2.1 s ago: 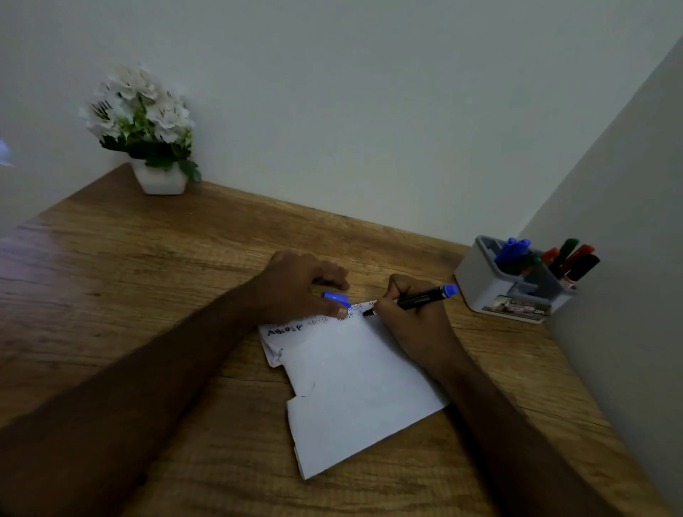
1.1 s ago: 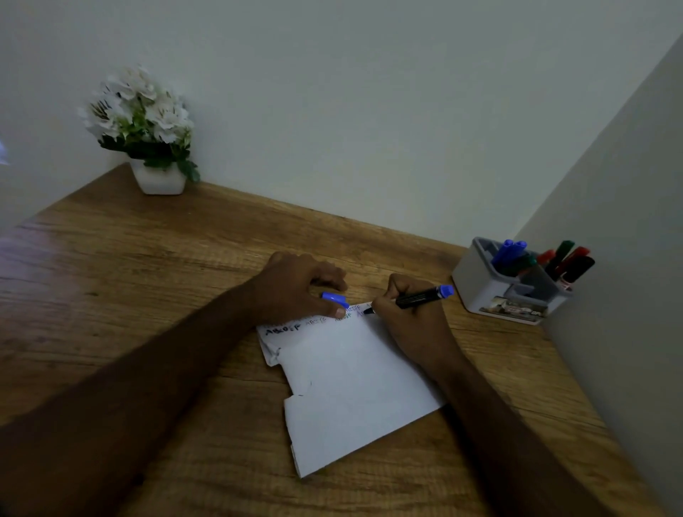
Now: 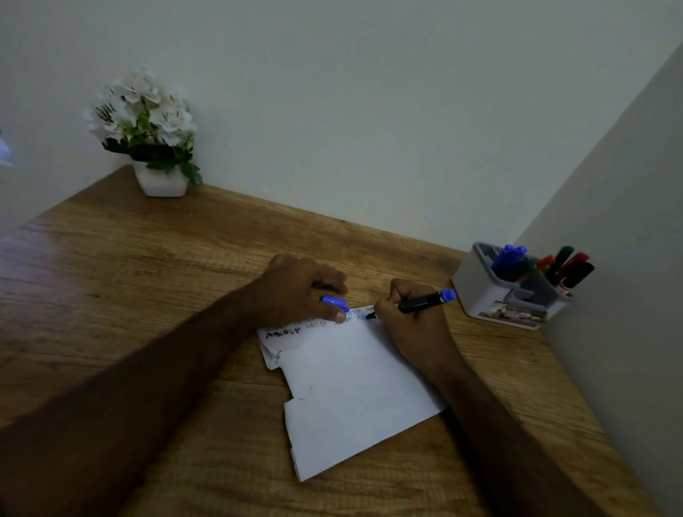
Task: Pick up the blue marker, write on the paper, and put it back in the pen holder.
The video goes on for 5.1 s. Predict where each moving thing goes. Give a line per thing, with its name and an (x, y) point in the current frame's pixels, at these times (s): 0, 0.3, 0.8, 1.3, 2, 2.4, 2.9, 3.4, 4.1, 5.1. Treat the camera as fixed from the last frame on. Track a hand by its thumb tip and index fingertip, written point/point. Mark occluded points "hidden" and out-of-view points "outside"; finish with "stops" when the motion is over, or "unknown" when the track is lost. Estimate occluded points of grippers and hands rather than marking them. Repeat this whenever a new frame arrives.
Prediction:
blue marker with black barrel: (414, 305) (415, 301) (415, 300) (417, 301) (418, 301) (427, 302) (423, 303) (426, 301) (432, 299) (417, 292)
blue marker cap: (334, 303) (335, 303) (334, 302) (335, 303) (335, 303) (335, 302) (334, 302) (333, 300) (333, 301) (355, 282)
left hand: (345, 314)/(349, 287) (344, 314)/(348, 287) (347, 315)/(348, 289) (346, 314)/(349, 288) (347, 314)/(349, 287) (346, 312)/(348, 289) (347, 313)/(349, 288) (344, 311)/(349, 289) (347, 311)/(347, 291) (356, 291)/(365, 272)
right hand: (380, 306)/(395, 319) (380, 302)/(398, 313) (381, 301)/(401, 312) (383, 302)/(399, 313) (385, 301)/(402, 312) (396, 299)/(411, 313) (387, 302)/(408, 315) (393, 299)/(409, 314) (399, 290)/(406, 297) (395, 286)/(396, 292)

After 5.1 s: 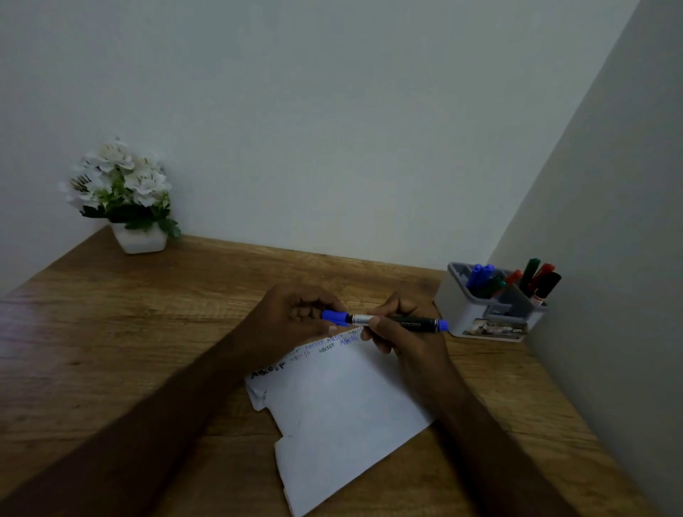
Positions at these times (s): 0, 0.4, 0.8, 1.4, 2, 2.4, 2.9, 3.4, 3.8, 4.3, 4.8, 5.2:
blue marker with black barrel: (394, 322) (392, 321) (391, 318) (373, 316) (433, 311) (564, 248) (543, 253) (530, 274) (527, 277) (508, 254) stops
blue marker cap: (335, 318) (337, 320) (336, 316) (335, 308) (414, 266) (600, 203) (555, 224) (529, 257) (530, 256) (516, 236) (510, 237) (510, 237)
grey pen holder with markers: (490, 307) (490, 307) (490, 307) (490, 307) (490, 307) (490, 307) (490, 307) (490, 307) (488, 308) (470, 277) stops
left hand: (336, 327)/(343, 307) (340, 328)/(348, 309) (340, 327)/(347, 309) (336, 319)/(343, 298) (417, 274)/(423, 243) (492, 225)/(485, 233) (475, 246)/(471, 251) (455, 247)/(458, 254) (456, 280)/(473, 296) (440, 241)/(459, 264) (435, 253)/(436, 273) (355, 343)/(339, 336)
right hand: (372, 319)/(373, 325) (363, 324)/(371, 325) (362, 320)/(368, 325) (395, 305)/(372, 313) (427, 293)/(434, 261) (587, 221)/(622, 185) (548, 235)/(562, 216) (548, 240)/(535, 244) (561, 294)/(538, 290) (531, 273)/(510, 272) (521, 289)/(537, 269) (385, 360)/(371, 339)

